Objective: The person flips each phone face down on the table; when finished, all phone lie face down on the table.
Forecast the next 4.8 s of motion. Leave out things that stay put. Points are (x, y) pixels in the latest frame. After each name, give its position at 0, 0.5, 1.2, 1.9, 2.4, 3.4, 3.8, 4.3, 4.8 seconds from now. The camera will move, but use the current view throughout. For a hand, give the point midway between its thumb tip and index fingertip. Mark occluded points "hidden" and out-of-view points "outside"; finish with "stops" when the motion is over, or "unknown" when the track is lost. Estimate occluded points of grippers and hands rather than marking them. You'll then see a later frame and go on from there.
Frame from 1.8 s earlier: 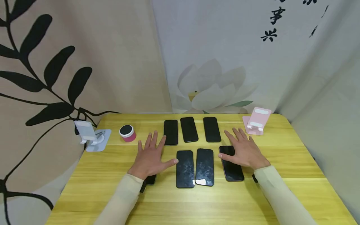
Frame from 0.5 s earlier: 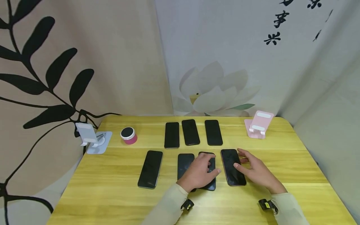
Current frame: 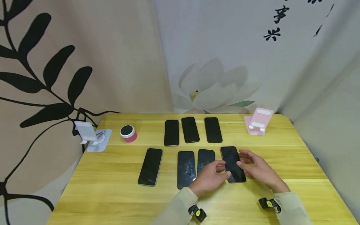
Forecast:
left hand: (225, 167) (224, 166) (223, 165) (232, 165) (223, 159) (222, 162) stops
right hand: (234, 156) (233, 156) (228, 161) (226, 158) (234, 156) (233, 160) stops

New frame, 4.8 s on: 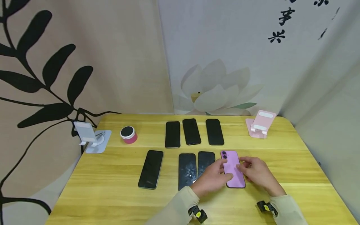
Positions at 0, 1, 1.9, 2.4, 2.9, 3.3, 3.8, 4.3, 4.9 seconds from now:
left hand: (227, 166) (199, 165) (196, 162) (195, 160) (201, 161) (208, 164) (203, 163) (202, 167) (200, 165)
right hand: (234, 163) (213, 164) (211, 165) (209, 164) (206, 163) (207, 160) (210, 161) (208, 162) (211, 163)

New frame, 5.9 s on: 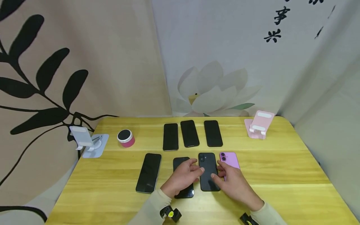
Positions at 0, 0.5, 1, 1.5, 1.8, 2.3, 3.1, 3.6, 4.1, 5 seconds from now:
left hand: (197, 164) (191, 164) (170, 164) (171, 167) (171, 165) (171, 167) (180, 164) (186, 167) (177, 164) (176, 166)
right hand: (210, 168) (204, 166) (188, 167) (186, 167) (186, 168) (186, 170) (183, 166) (184, 166) (185, 165) (187, 165)

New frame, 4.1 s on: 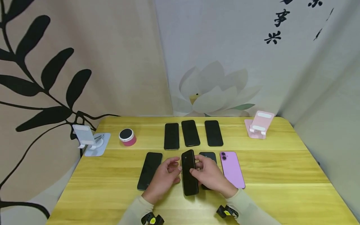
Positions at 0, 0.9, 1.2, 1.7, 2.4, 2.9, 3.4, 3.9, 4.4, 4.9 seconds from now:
left hand: (178, 163) (177, 164) (175, 163) (175, 164) (174, 164) (164, 162) (145, 159) (143, 160) (141, 159) (141, 162)
right hand: (186, 164) (188, 163) (188, 163) (188, 166) (187, 165) (176, 161) (163, 159) (156, 161) (154, 163) (154, 164)

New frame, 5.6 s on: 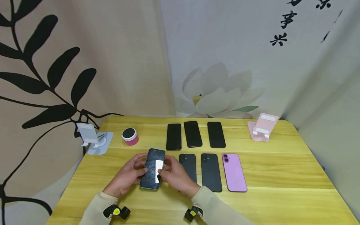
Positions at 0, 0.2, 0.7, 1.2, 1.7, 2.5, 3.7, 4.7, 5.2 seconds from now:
teal smartphone: (152, 169) (153, 170) (153, 170) (158, 169) (165, 168) (166, 168) (161, 169) (161, 173) (162, 173)
left hand: (145, 161) (145, 161) (146, 159) (152, 159) (159, 160) (152, 158) (151, 159) (151, 164) (151, 162)
right hand: (157, 163) (158, 163) (156, 164) (158, 162) (161, 160) (165, 160) (165, 162) (166, 165) (168, 164)

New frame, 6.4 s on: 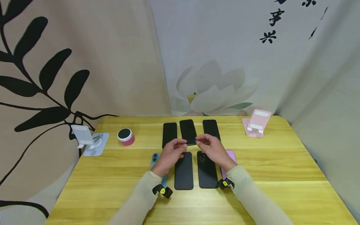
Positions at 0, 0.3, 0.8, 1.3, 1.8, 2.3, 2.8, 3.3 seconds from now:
left hand: (183, 143) (193, 136) (202, 127) (204, 129) (201, 128) (207, 129) (213, 133) (205, 131)
right hand: (193, 140) (202, 133) (212, 126) (214, 128) (214, 128) (210, 128) (212, 129) (215, 126)

